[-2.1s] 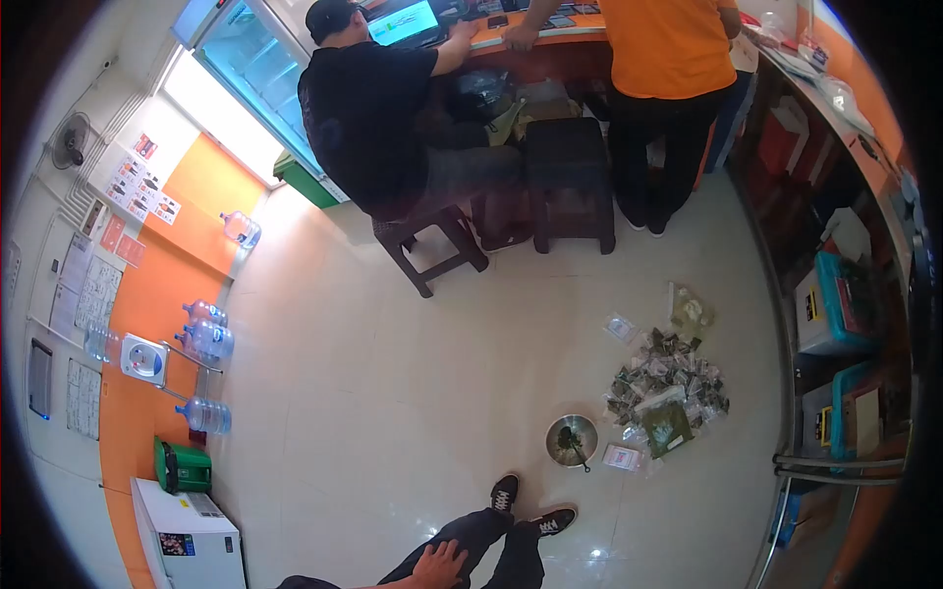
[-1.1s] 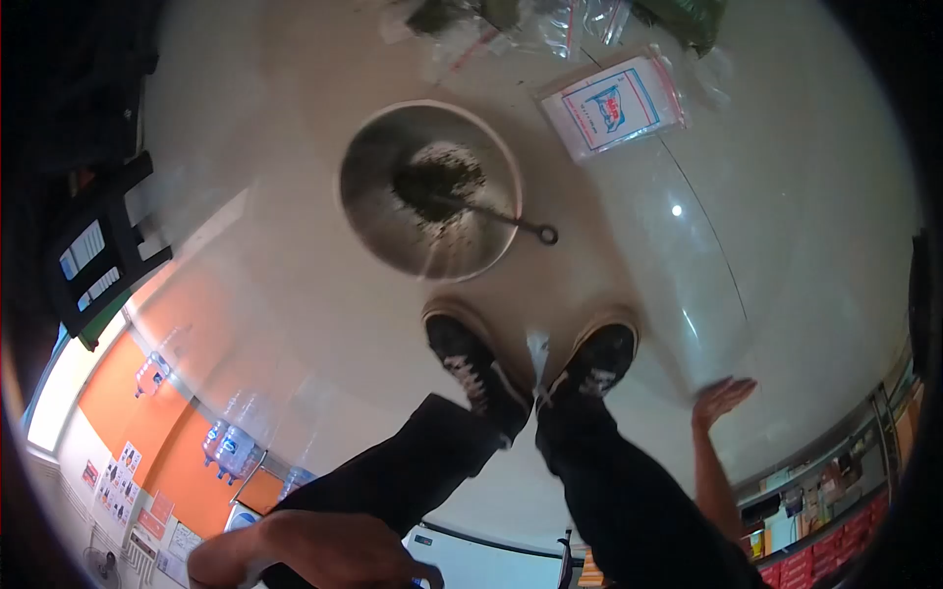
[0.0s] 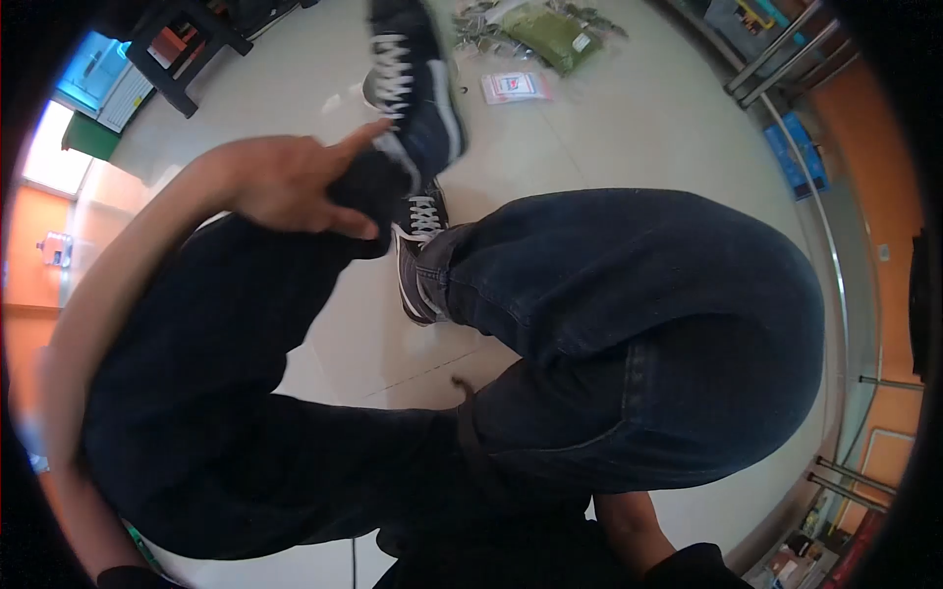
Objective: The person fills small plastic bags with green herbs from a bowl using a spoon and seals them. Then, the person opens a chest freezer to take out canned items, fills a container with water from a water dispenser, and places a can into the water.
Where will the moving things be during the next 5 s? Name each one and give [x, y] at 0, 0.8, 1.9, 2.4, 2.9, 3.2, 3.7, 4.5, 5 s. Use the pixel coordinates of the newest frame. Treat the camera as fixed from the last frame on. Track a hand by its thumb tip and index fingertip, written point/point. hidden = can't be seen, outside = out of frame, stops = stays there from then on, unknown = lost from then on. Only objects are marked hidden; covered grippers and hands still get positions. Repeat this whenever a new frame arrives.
large plastic bag of green herbs: [550, 34] [550, 34] [550, 34] [558, 37] [564, 45] [581, 33] outside [434, 86] [459, 126]
small clear zip bag: hidden hidden [348, 96] [352, 116] [356, 135] [359, 145] [344, 139] stops
left hand: [369, 238]/[380, 130] [406, 172]/[410, 175] [329, 46]/[333, 47] [329, 136]/[329, 133] [350, 135]/[344, 134] [358, 123]/[338, 120] outside [397, 41]/[403, 34] [417, 72]/[420, 64]
right hand: [654, 316]/[634, 307] [569, 85]/[574, 71] [404, 33]/[395, 21] [489, 20]/[503, 13] outside outside outside outside [442, 37]/[437, 38]

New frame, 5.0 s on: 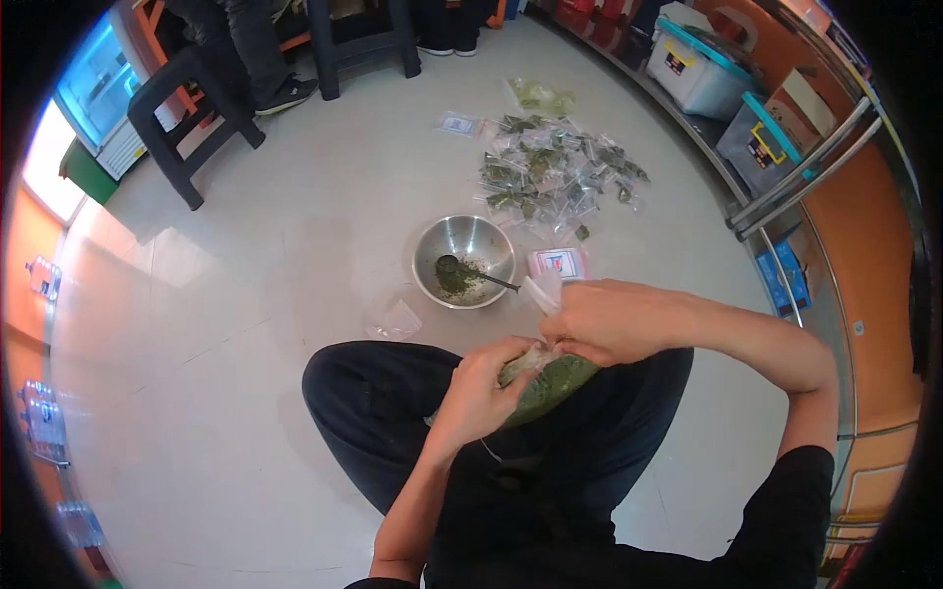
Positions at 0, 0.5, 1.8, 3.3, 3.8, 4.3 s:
large plastic bag of green herbs: [545, 380] [541, 376] [514, 364] [538, 374] stops
left hand: [539, 369]/[537, 351] [534, 376]/[542, 350] [500, 382]/[502, 361] [510, 371]/[505, 363] [503, 365]/[506, 354] [498, 359]/[500, 349]
right hand: [574, 351]/[565, 342] [588, 360]/[565, 347] [521, 325]/[525, 329] [547, 379]/[538, 368] [565, 390]/[559, 386] [573, 401]/[567, 401]

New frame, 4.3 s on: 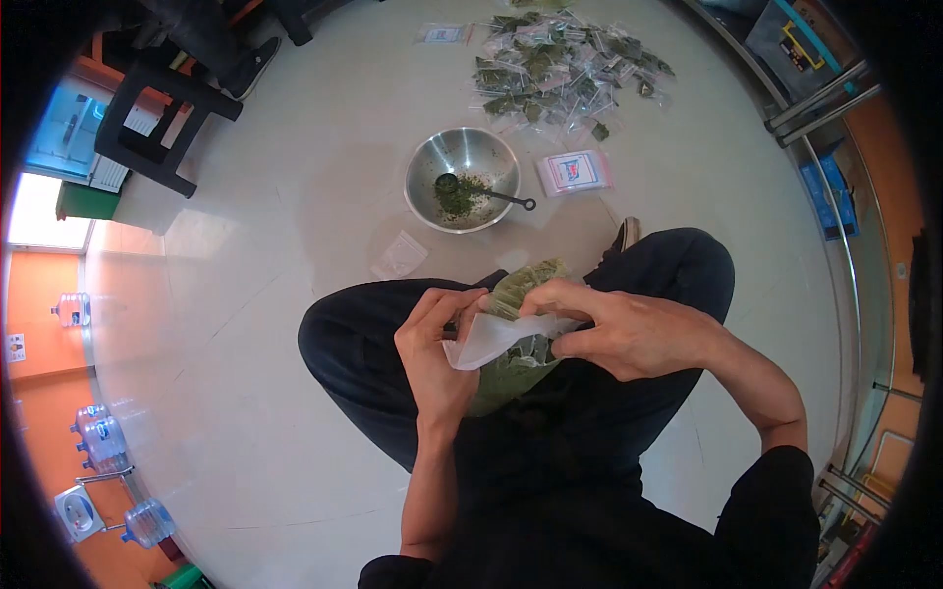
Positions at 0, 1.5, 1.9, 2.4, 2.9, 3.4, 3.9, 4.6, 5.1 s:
large plastic bag of green herbs: [516, 342] [509, 179] [515, 98] [493, 121] [490, 117] [474, 115] [464, 116] [442, 138] [451, 134]
left hand: [482, 305]/[484, 292] [517, 194]/[472, 154] [424, 90]/[385, 64] [411, 142]/[411, 139] [424, 160]/[423, 149] [417, 152]/[416, 147] [440, 157]/[420, 122] [422, 157]/[404, 124] [424, 156]/[411, 129]
right hand: [575, 356]/[568, 354] [600, 193]/[544, 184] [581, 71]/[546, 78] [525, 86]/[520, 96] [492, 103]/[499, 79] [464, 106]/[478, 72] [459, 109]/[480, 60] [442, 146]/[442, 84] [469, 147]/[455, 80]

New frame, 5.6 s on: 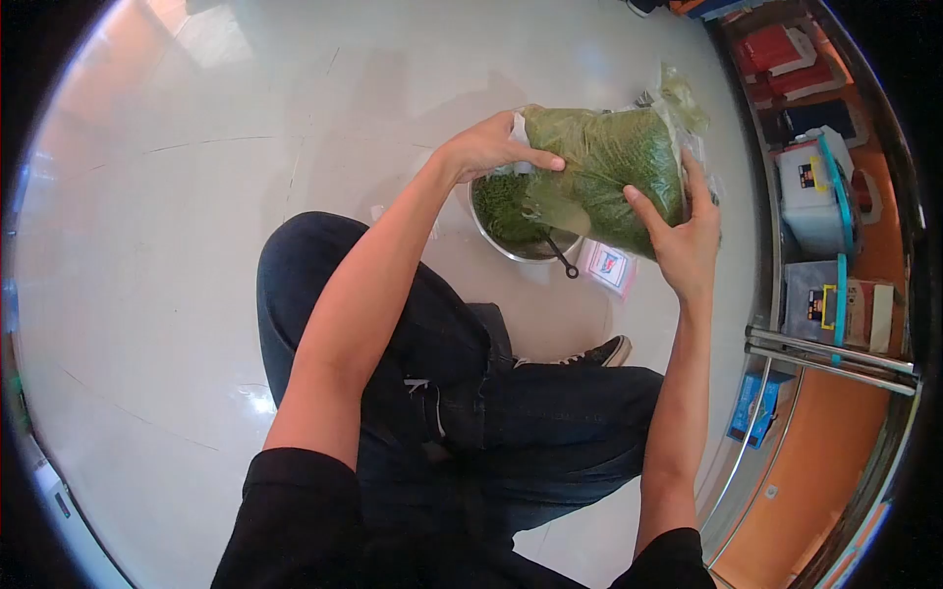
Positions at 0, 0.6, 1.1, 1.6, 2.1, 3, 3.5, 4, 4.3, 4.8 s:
large plastic bag of green herbs: [604, 174] [611, 167] [611, 166] [614, 170] [616, 170] [636, 177] [661, 214] [643, 231] [641, 222] [649, 227]
left hand: [562, 168]/[561, 128] [568, 157]/[571, 122] [572, 162]/[572, 125] [572, 163]/[572, 123] [575, 164]/[576, 120] [603, 168]/[595, 122] [648, 194]/[657, 146] [683, 237]/[683, 186] [726, 230]/[709, 171] [760, 221]/[734, 177]

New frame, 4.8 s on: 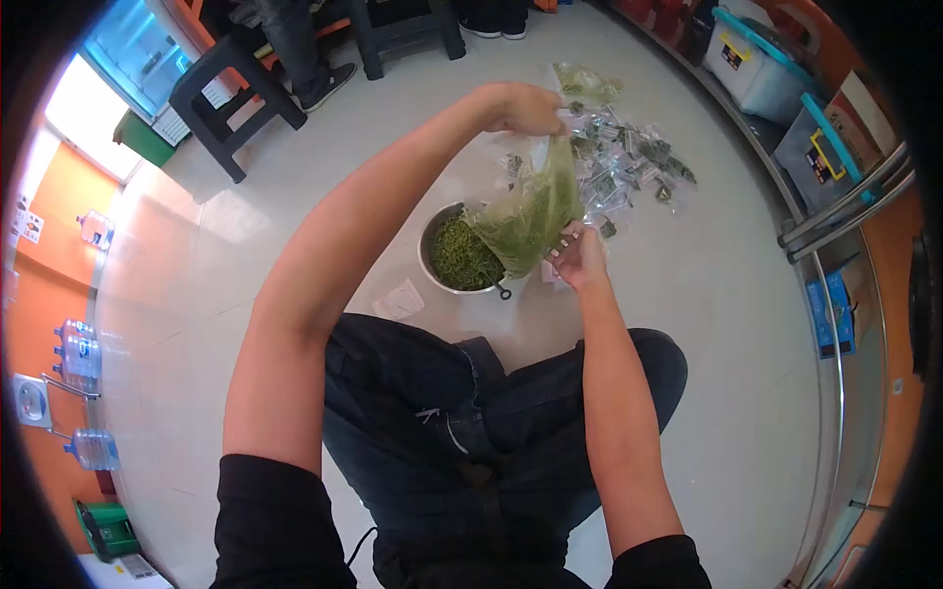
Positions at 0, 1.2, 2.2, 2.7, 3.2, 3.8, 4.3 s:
large plastic bag of green herbs: [530, 214] [648, 198] [661, 202] [663, 210] [665, 208] [693, 288] [683, 292]
left hand: [578, 138]/[550, 125] [650, 129]/[651, 130] [681, 153]/[637, 131] [661, 159]/[658, 142] [659, 160]/[658, 162] [683, 200]/[670, 199] [663, 284]/[678, 240]
right hand: [565, 228]/[558, 219] [674, 265]/[674, 276] [660, 292]/[654, 302] [612, 470]/[624, 445] [648, 227]/[676, 210] [705, 304]/[704, 305] [680, 317]/[703, 291]

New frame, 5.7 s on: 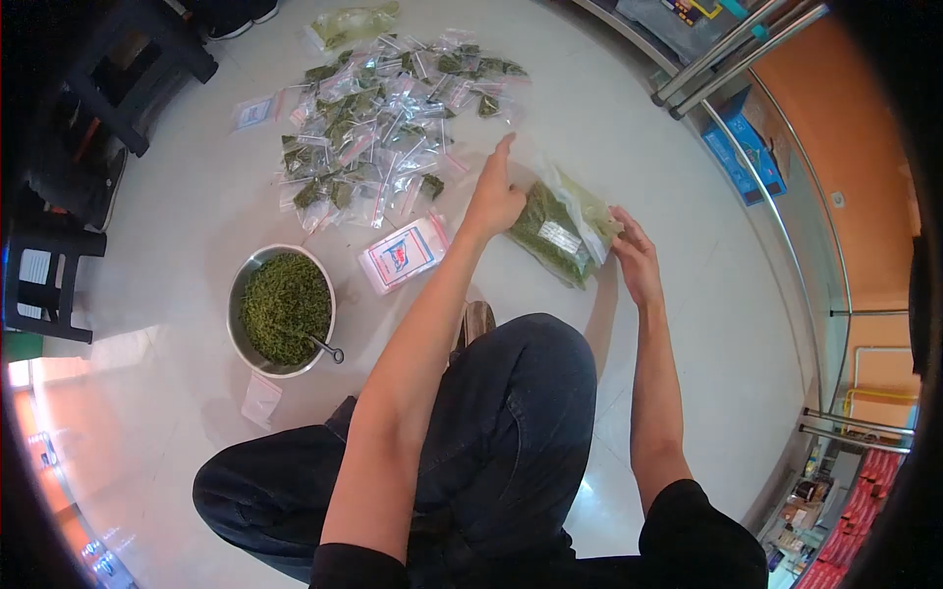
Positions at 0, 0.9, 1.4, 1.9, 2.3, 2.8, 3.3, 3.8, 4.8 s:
small clear zip bag: [261, 399] [245, 414] [265, 408] [176, 412] [190, 385] [201, 390] [217, 386] [229, 406] [203, 394]
left hand: [516, 183]/[516, 137] [279, 390]/[261, 381] [262, 389]/[260, 384] [196, 407]/[191, 398] [216, 385]/[221, 378] [225, 389]/[240, 392] [238, 382]/[252, 401] [244, 429]/[255, 445] [232, 414]/[199, 395]
right hand: [615, 240]/[612, 212] [107, 296]/[122, 270] [393, 252]/[418, 226] [202, 436]/[189, 403] [225, 398]/[212, 379] [225, 407]/[231, 399] [216, 384]/[214, 370] [243, 398]/[242, 393] [241, 428]/[225, 411]

